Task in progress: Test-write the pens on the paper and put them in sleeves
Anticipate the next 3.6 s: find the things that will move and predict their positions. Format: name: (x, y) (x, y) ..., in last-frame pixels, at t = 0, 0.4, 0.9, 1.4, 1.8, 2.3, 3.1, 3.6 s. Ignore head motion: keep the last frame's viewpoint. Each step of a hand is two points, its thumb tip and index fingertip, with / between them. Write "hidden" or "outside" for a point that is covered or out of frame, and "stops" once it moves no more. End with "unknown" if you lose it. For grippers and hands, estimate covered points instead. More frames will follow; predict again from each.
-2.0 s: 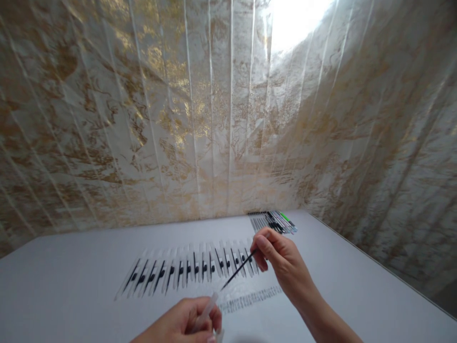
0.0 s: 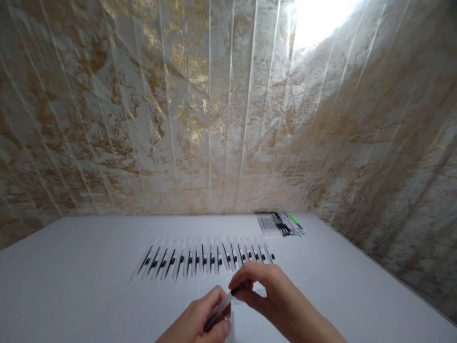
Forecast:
translucent pen barrel: (218, 311) (222, 298) (232, 280) (228, 285) (229, 284) (224, 280) (225, 284) (226, 280)
black pen refill: (221, 308) (225, 296) hidden hidden hidden hidden hidden hidden
left hand: (233, 321)/(224, 320) (233, 310)/(228, 315) (236, 291)/(233, 294) (228, 297)/(229, 295) (228, 294)/(229, 295) (227, 288)/(226, 290) (224, 294)/(225, 295) (225, 298)/(226, 297)
right hand: (238, 294)/(228, 293) (239, 289)/(232, 293) (240, 266)/(252, 289) (237, 268)/(251, 294) (238, 266)/(244, 281) (232, 276)/(242, 287) (236, 268)/(245, 289) (233, 270)/(241, 286)

